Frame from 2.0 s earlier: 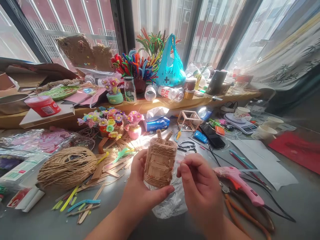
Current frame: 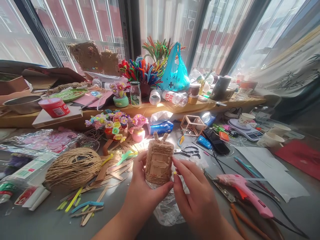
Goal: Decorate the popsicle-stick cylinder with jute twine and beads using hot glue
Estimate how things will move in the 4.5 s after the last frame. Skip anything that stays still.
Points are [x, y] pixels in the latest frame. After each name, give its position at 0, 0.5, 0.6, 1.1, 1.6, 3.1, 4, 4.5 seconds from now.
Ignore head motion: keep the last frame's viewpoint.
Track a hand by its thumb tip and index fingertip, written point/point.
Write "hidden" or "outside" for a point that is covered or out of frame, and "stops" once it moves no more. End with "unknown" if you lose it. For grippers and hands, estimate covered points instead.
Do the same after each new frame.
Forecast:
twine-wrapped popsicle-stick cylinder: [159, 162] [154, 157] [154, 156] [160, 161] [160, 162] [168, 168] [167, 165] [164, 163]
left hand: [172, 179]/[151, 153] [162, 169]/[149, 152] [162, 168]/[149, 150] [168, 177]/[153, 152] [168, 177]/[152, 151] [172, 190]/[158, 154] [172, 182]/[157, 153] [166, 177]/[154, 152]
right hand: [177, 177]/[171, 159] [196, 165]/[197, 169] [205, 162]/[203, 163] [176, 190]/[171, 180] [179, 190]/[173, 178] [187, 169]/[186, 174] [187, 167]/[186, 168] [203, 154]/[202, 158]

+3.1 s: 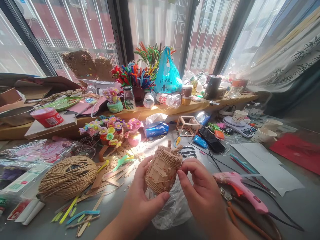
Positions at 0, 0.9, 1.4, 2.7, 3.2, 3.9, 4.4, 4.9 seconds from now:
twine-wrapped popsicle-stick cylinder: [163, 171] [161, 168] [158, 166] [167, 171] [165, 170] [161, 164] [166, 171] [167, 171]
left hand: [167, 193]/[153, 158] [165, 185]/[152, 156] [159, 181]/[149, 155] [166, 196]/[163, 160] [155, 179]/[166, 163] [150, 171]/[162, 161] [158, 180]/[167, 161] [157, 179]/[167, 162]
right hand: [181, 171]/[179, 176] [180, 169]/[179, 170] [196, 155]/[195, 159] [180, 171]/[180, 167] [177, 170]/[179, 153] [207, 149]/[201, 155] [183, 173]/[178, 165] [187, 163]/[186, 161]

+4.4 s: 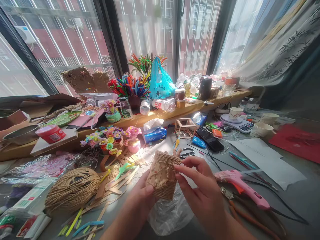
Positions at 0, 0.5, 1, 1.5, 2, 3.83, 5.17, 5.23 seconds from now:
twine-wrapped popsicle-stick cylinder: [163, 175] [164, 175] [165, 177] [150, 166] [150, 166] [146, 170] [148, 166] [149, 166]
large orange-handled scissors: [229, 195] [229, 195] [229, 195] [229, 195] [229, 195] hidden [161, 171] [162, 170]
pink hot glue gun: [237, 181] [237, 181] [237, 181] [237, 181] [234, 180] [241, 171] stops
left hand: [155, 185]/[164, 166] [154, 184]/[164, 166] [152, 184]/[163, 166] [145, 180]/[152, 163] [142, 180]/[152, 163] [149, 188]/[152, 167] [148, 181]/[150, 162] [148, 180]/[150, 162]
right hand: [179, 176]/[173, 168] [183, 166]/[181, 164] [187, 162]/[184, 162] [198, 200]/[179, 184] [241, 187]/[239, 184] unknown

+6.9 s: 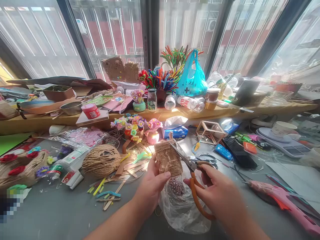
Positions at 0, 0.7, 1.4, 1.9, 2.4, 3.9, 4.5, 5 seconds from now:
twine-wrapped popsicle-stick cylinder: [168, 159] [169, 158] [169, 158] [170, 158] [169, 158] [166, 157] [162, 154] [174, 172]
large orange-handled scissors: [191, 166] [191, 167] [191, 165] [193, 165] [192, 165] [202, 162] [227, 192] outside
left hand: [171, 171]/[165, 151] [171, 171]/[165, 152] [171, 171]/[164, 151] [170, 170]/[164, 152] [171, 170]/[168, 156] [159, 163]/[160, 149] [164, 168]/[158, 146] [180, 199]/[166, 149]
right hand: [187, 178]/[195, 179] [185, 178]/[194, 179] [187, 176]/[195, 180] [186, 176]/[199, 181] [186, 175]/[198, 182] [195, 172]/[203, 169] unknown

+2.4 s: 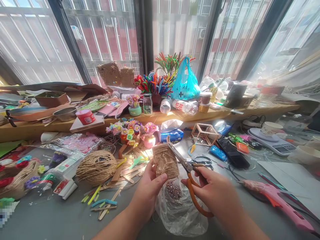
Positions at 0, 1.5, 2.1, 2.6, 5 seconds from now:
twine-wrapped popsicle-stick cylinder: [166, 161] [162, 161] [158, 158] [170, 175] [165, 184]
large orange-handled scissors: [188, 168] [197, 164] [218, 189] [251, 228] [251, 228]
pink hot glue gun: [273, 195] [273, 195] [273, 195] [273, 195] [242, 178]
left hand: [167, 173]/[164, 159] [155, 168]/[157, 153] [160, 172]/[155, 150] [176, 203]/[162, 152] [159, 168]/[162, 164]
right hand: [183, 178]/[195, 185] [191, 175]/[199, 171] unknown

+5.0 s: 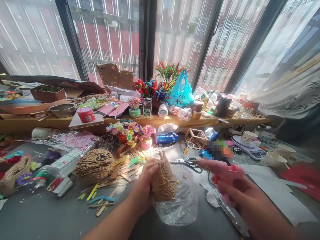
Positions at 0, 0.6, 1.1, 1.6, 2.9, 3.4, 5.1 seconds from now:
pink hot glue gun: [226, 175] [211, 180] [198, 184] [198, 185] [194, 184] [194, 187] [194, 190]

